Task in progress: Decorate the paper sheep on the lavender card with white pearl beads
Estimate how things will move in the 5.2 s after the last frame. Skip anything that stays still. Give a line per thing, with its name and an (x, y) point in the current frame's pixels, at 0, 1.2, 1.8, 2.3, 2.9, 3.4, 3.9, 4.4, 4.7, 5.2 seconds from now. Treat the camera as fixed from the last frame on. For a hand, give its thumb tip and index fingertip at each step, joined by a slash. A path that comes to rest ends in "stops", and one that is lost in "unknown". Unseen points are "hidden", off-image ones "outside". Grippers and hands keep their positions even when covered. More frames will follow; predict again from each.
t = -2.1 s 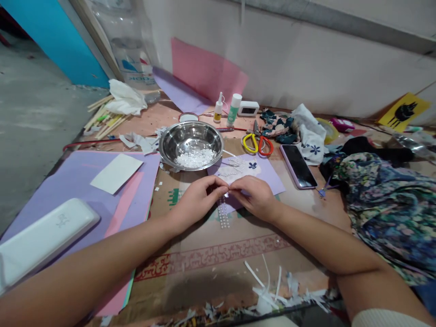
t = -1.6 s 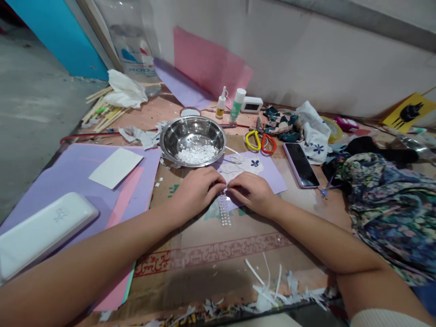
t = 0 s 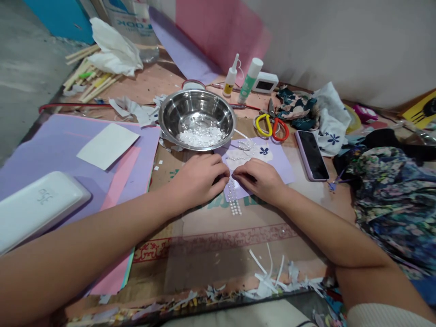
strip of white pearl beads: (234, 198) (233, 197) (233, 197) (233, 198) (233, 198) (231, 198) (227, 194) stops
steel bowl of white paper bits: (198, 121) (198, 121) (198, 121) (198, 121) (198, 121) (185, 103) (173, 94) stops
lavender card with paper sheep: (258, 161) (258, 161) (258, 161) (258, 161) (258, 161) (258, 161) (258, 161) (258, 161) (258, 161) (248, 164)
left hand: (228, 180)/(226, 180) (231, 191)/(227, 189) (232, 190)/(228, 188) (233, 189)/(228, 188) (230, 185)/(228, 183) (178, 135)/(185, 137) (166, 125)/(179, 116) (216, 181)/(238, 176) (212, 182)/(229, 180) (224, 192)/(222, 186)
right hand: (235, 174)/(233, 178) (235, 176)/(233, 179) (239, 175)/(235, 181) (241, 178)/(233, 182) (240, 180)/(233, 182) (239, 179)/(231, 182) (236, 179)/(228, 178) (245, 181)/(238, 184) (237, 188)/(234, 190) (271, 168)/(265, 155)

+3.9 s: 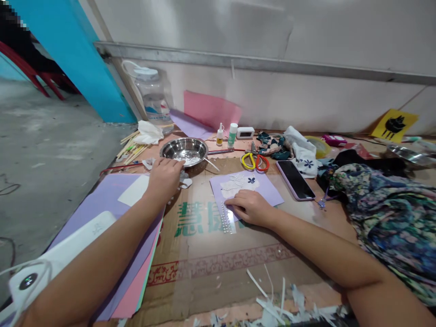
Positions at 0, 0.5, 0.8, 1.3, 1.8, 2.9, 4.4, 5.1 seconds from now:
strip of white pearl beads: (225, 219) (225, 219) (223, 221) (224, 220) (227, 215) (229, 212) (225, 210) (229, 207)
lavender card with paper sheep: (245, 189) (245, 189) (245, 189) (241, 193) (240, 192) (242, 193) (239, 202) (239, 202)
left hand: (179, 172)/(187, 165) (215, 208)/(231, 202) (212, 209)/(225, 207) (221, 216)/(220, 212) (221, 204)/(221, 207) (222, 203)/(222, 207) (220, 193)/(220, 185) (227, 206)/(226, 199)
right hand: (231, 205)/(225, 205) (237, 205)/(233, 209) (232, 212)/(231, 214) (262, 194)/(255, 184) (253, 180)/(250, 178) (255, 180)/(250, 171) (228, 210)/(228, 210) (233, 203)/(234, 208)

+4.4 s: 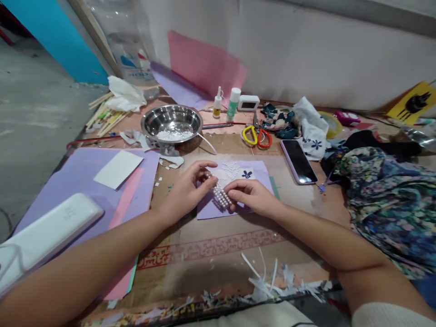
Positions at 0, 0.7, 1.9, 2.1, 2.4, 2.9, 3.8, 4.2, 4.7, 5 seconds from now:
strip of white pearl beads: (220, 195) (225, 192) (229, 195) (229, 193) (227, 195) (228, 200) (221, 180) (221, 181) (221, 181) (219, 164)
scissors with yellow and red handles: (256, 134) (256, 134) (256, 134) (256, 134) (256, 134) (256, 134) (256, 134) (252, 130) (262, 132) (268, 144)
left hand: (215, 177)/(215, 167) (223, 192)/(222, 184) (225, 197)/(234, 186) (226, 197)/(231, 185) (228, 201)/(229, 190) (227, 196)/(225, 196) (219, 179)/(216, 182) (218, 180)/(215, 182) (217, 180)/(217, 180) (216, 164)/(217, 164)
right hand: (223, 197)/(223, 195) (230, 191)/(230, 194) (229, 197)/(234, 198) (230, 196)/(234, 197) (229, 196)/(233, 198) (230, 195)/(232, 197) (261, 169)/(254, 158) (250, 134)/(257, 125) (256, 137)/(260, 121) (250, 159)/(252, 140)

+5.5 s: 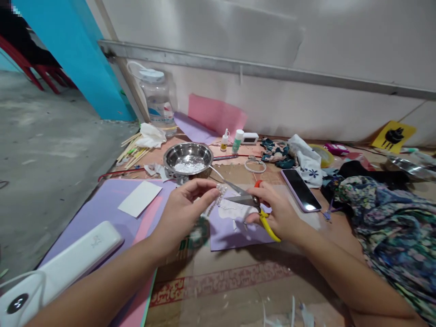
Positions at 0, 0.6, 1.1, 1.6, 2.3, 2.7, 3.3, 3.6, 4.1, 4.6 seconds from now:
strip of white pearl beads: (222, 191) (222, 188) (224, 193) (223, 195) (226, 197) (225, 200) (224, 200) (224, 210) (229, 219) (220, 227)
scissors with yellow and red handles: (253, 203) (252, 199) (253, 200) (253, 201) (255, 201) (260, 201) (264, 178) (268, 174) (253, 201) (274, 187)
left hand: (219, 190)/(218, 189) (215, 192)/(216, 189) (223, 199)/(224, 195) (224, 200)/(226, 197) (223, 199)/(225, 198) (221, 195)/(225, 196) (220, 194)/(226, 195) (220, 202)/(227, 205) (225, 207)/(236, 201) (219, 218)/(225, 222)
right hand: (245, 220)/(244, 198) (240, 213)/(243, 193) (239, 211)/(243, 195) (239, 212)/(243, 196) (241, 211)/(242, 195) (242, 220)/(247, 192) (256, 185)/(255, 169) (269, 180)/(265, 166) (236, 214)/(238, 198) (272, 189)/(259, 176)

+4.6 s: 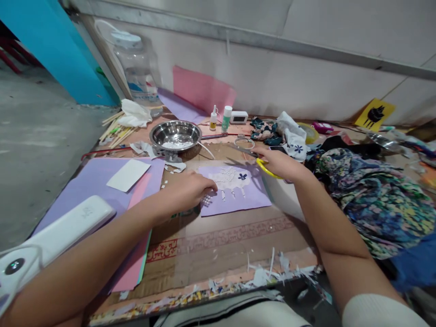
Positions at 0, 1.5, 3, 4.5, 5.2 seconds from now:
strip of white pearl beads: (208, 198) (206, 194) (195, 199) (193, 199) (194, 189)
scissors with yellow and red handles: (258, 158) (248, 164) (255, 167) (251, 163) (248, 153)
left hand: (207, 189)/(212, 193) (205, 184)/(210, 188) (204, 190)/(204, 173) (205, 190)/(203, 168) (202, 180)/(198, 162)
right hand: (256, 162)/(245, 151) (250, 173)/(241, 165) (260, 174)/(248, 167) (256, 171)/(245, 163) (250, 160)/(241, 148)

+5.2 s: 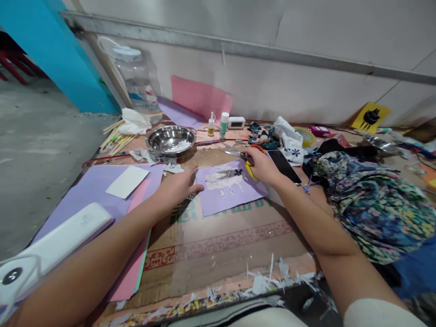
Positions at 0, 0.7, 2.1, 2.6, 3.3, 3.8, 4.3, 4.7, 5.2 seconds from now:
strip of white pearl beads: (192, 194) (202, 202) (225, 173) (227, 170) (220, 175) (209, 186) (208, 183) (202, 181) (207, 181)
lavender card with paper sheep: (230, 186) (224, 187) (224, 187) (224, 187) (224, 187) (224, 187) (230, 185) (235, 174) (232, 173)
scissors with yellow and red handles: (245, 158) (230, 181) (247, 177) (248, 179) (235, 177) (253, 154) (248, 157) (254, 153) (254, 150)
left hand: (201, 186)/(196, 167) (209, 177)/(214, 165) (220, 186)/(221, 182) (217, 188)/(221, 186) (212, 186)/(215, 185) (202, 201)/(207, 206) (202, 202)/(208, 206) (201, 201)/(207, 204) (211, 195)/(211, 199)
right hand: (248, 165)/(238, 153) (212, 199)/(219, 186) (223, 185)/(233, 178) (224, 188)/(232, 182) (215, 187)/(224, 179) (245, 163)/(244, 153) (248, 164)/(242, 154) (252, 160)/(248, 150) (242, 164)/(244, 151)

